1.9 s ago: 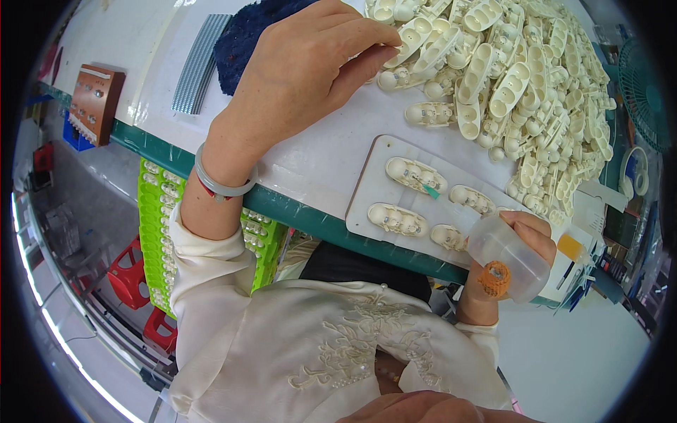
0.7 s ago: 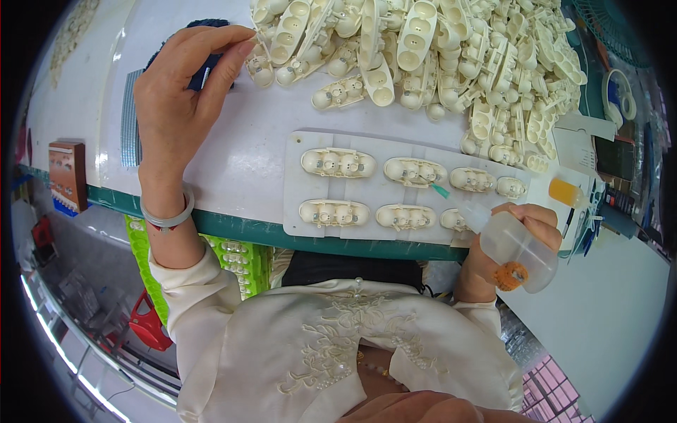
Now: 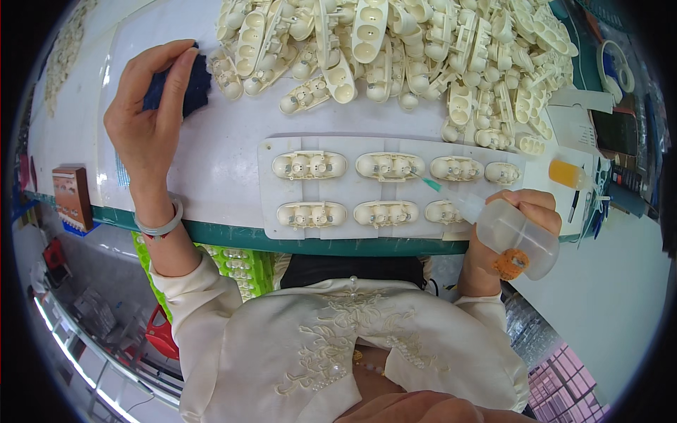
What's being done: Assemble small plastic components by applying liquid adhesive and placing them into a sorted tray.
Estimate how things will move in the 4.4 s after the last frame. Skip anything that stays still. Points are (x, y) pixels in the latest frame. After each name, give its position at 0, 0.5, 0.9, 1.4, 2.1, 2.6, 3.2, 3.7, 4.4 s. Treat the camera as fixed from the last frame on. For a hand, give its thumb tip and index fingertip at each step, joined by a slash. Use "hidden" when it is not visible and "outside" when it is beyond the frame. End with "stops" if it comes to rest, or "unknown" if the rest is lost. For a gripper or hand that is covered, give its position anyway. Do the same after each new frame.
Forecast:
clear glue bottle with green nozzle: (513, 236) (544, 239) (531, 236) (541, 235) (559, 234) (563, 233) (507, 266) (430, 275) (445, 268)
left hand: (185, 59)/(185, 45) (142, 56)/(147, 30) (153, 54)/(159, 39) (156, 55)/(158, 40) (144, 59)/(145, 46) (146, 59)/(146, 45) (164, 45)/(163, 30) (157, 37)/(156, 33) (164, 37)/(168, 33)
right hand: (504, 223)/(519, 201) (549, 247)/(551, 212) (528, 229)/(538, 203) (539, 235)/(546, 207) (560, 244)/(563, 209) (568, 249)/(568, 213) (504, 294)/(520, 236) (414, 269)/(437, 249) (415, 234)/(455, 240)

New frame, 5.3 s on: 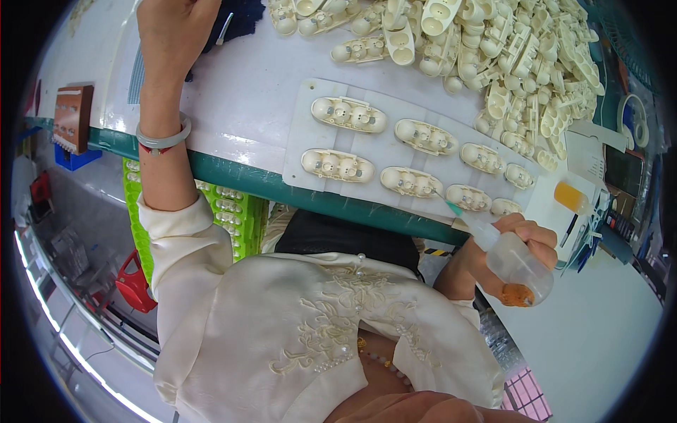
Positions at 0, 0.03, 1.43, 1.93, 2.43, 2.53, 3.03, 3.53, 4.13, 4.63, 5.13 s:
clear glue bottle with green nozzle: (516, 265) (519, 266) (541, 265) (551, 268) (550, 271) (551, 271) (548, 271) (546, 269) (562, 279) (571, 225) (568, 224)
right hand: (504, 251)/(525, 244) (507, 251)/(526, 245) (536, 272)/(545, 247) (549, 287)/(556, 255) (547, 278)/(551, 258) (547, 280)/(551, 260) (547, 280)/(549, 257) (541, 273)/(547, 255) (548, 291)/(564, 276) (548, 208)/(573, 213) (566, 218)/(567, 217)

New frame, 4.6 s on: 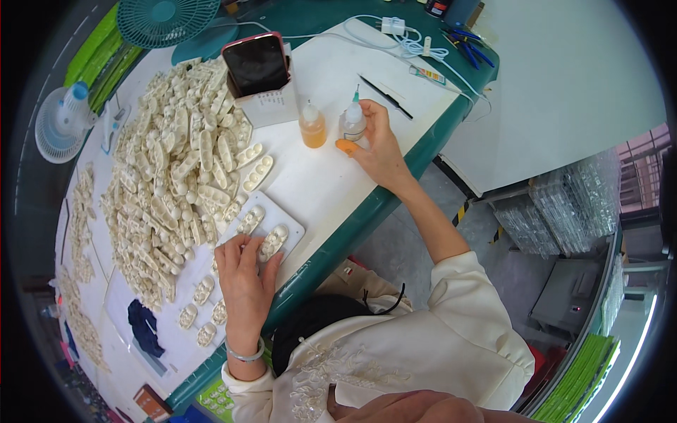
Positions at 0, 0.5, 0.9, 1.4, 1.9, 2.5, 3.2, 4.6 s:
cream plastic pea-pod component: (273, 242) (274, 240) (272, 250) (278, 262) (267, 259) (257, 258) (263, 259) (288, 271)
wooden toothpick: hidden hidden hidden (429, 163) (343, 258) (292, 261) (276, 261) hidden
left hand: (274, 259)/(258, 243) (280, 252)/(263, 238) (286, 262)/(262, 246) (294, 271)/(269, 253) (255, 275)/(278, 252) (234, 266)/(276, 249) (240, 271)/(274, 255) (309, 278)/(285, 255)
right hand: (341, 146)/(358, 105) (410, 85)/(410, 82) (446, 80)/(443, 75) (420, 181)/(413, 150) (347, 264)/(343, 254) (315, 273)/(297, 262) (295, 269)/(273, 259) (311, 266)/(310, 247)

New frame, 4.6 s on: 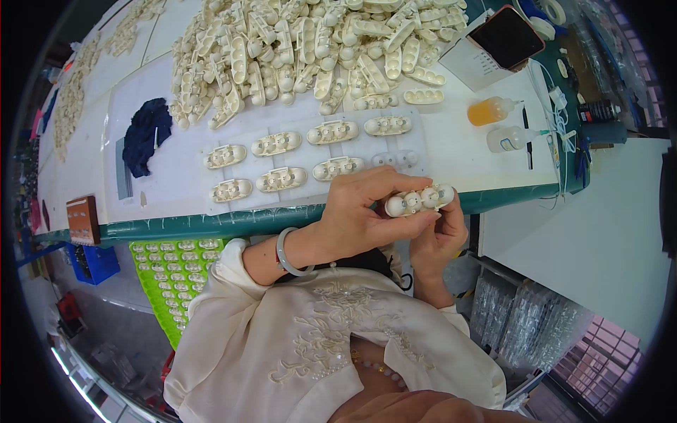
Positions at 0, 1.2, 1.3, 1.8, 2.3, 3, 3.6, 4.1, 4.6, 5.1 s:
cream plastic pea-pod component: (419, 200) (413, 200) (411, 199) (406, 188) (404, 188) (408, 203) (424, 207) (424, 207) (392, 182) (403, 189)
wooden toothpick: hidden hidden hidden (422, 174) (420, 168) (444, 191) hidden hidden hidden hidden
left hand: (425, 218)/(426, 184) (419, 218)/(418, 196) (417, 215)/(416, 194) (416, 200)/(411, 180) (410, 200)/(405, 183) (418, 210)/(412, 191) (421, 232)/(429, 195) (423, 233)/(430, 197) (391, 204)/(386, 169) (402, 216)/(400, 178)
right hand: (424, 209)/(425, 192) (412, 212)/(419, 199) (412, 210)/(418, 198) (416, 207)/(417, 185) (430, 208)/(433, 184) (431, 202)/(438, 185) (574, 172)/(583, 166) (544, 147)/(552, 146) (552, 154)/(556, 153) (549, 153)/(552, 153)

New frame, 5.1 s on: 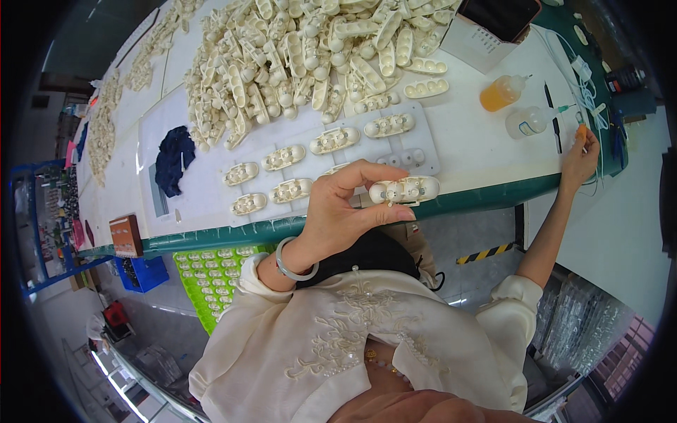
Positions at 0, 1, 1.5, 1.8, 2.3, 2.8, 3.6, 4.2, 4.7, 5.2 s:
cream plastic pea-pod component: (404, 190) (403, 161) stops
white eight-slot jig board: (315, 166) (315, 166) (315, 166) (324, 170) (347, 181) (392, 140) (326, 157) stops
left hand: (407, 218)/(402, 179) (401, 184)/(396, 152) (216, 212)/(177, 196) (211, 218)/(190, 192) (258, 228)/(230, 184) (170, 195)/(154, 192) (161, 187)/(162, 179) (169, 158)/(171, 154) (136, 162)/(143, 164) (188, 176)/(189, 176)
right hand: (581, 132)/(585, 131) (584, 137)/(588, 135) (504, 157)/(513, 134) (468, 130)/(473, 107) (499, 149)/(507, 131) (497, 118)/(494, 107) (478, 45)/(470, 29) (196, 209)/(168, 190) (174, 158)/(160, 157) (193, 167)/(185, 169)

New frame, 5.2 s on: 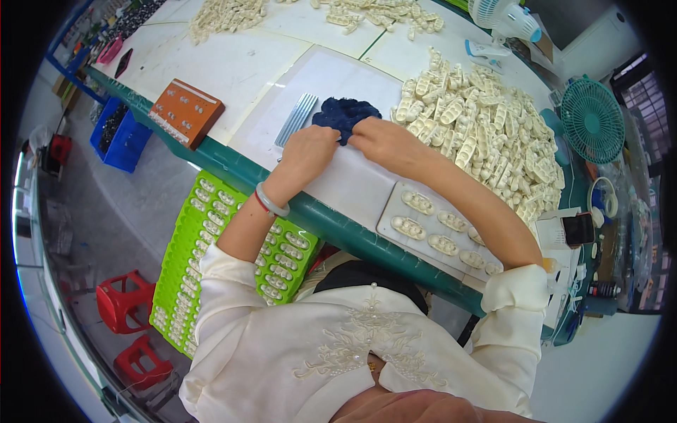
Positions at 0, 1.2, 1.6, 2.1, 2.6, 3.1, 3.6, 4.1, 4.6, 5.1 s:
thin silver magnet rod: hidden (500, 248) (485, 288) (469, 301) (513, 191) (514, 218) (517, 230) (516, 240) hidden hidden
left hand: (337, 142)/(333, 141) (459, 215)/(466, 227) (459, 317)/(464, 311) (453, 329)/(455, 324) (511, 239)/(511, 232) (510, 244)/(512, 238) (515, 246)/(513, 242) (512, 248)/(517, 243) (514, 229)/(514, 220) (506, 235)/(503, 230)
right hand: (367, 148)/(361, 142) (543, 261)/(542, 254) (531, 264)/(534, 255) (506, 291)/(526, 260) (505, 267)/(514, 245) (497, 259)/(503, 244) (494, 259)/(503, 247) (512, 250)/(505, 247) (511, 244)/(506, 246) (511, 242)/(504, 240)

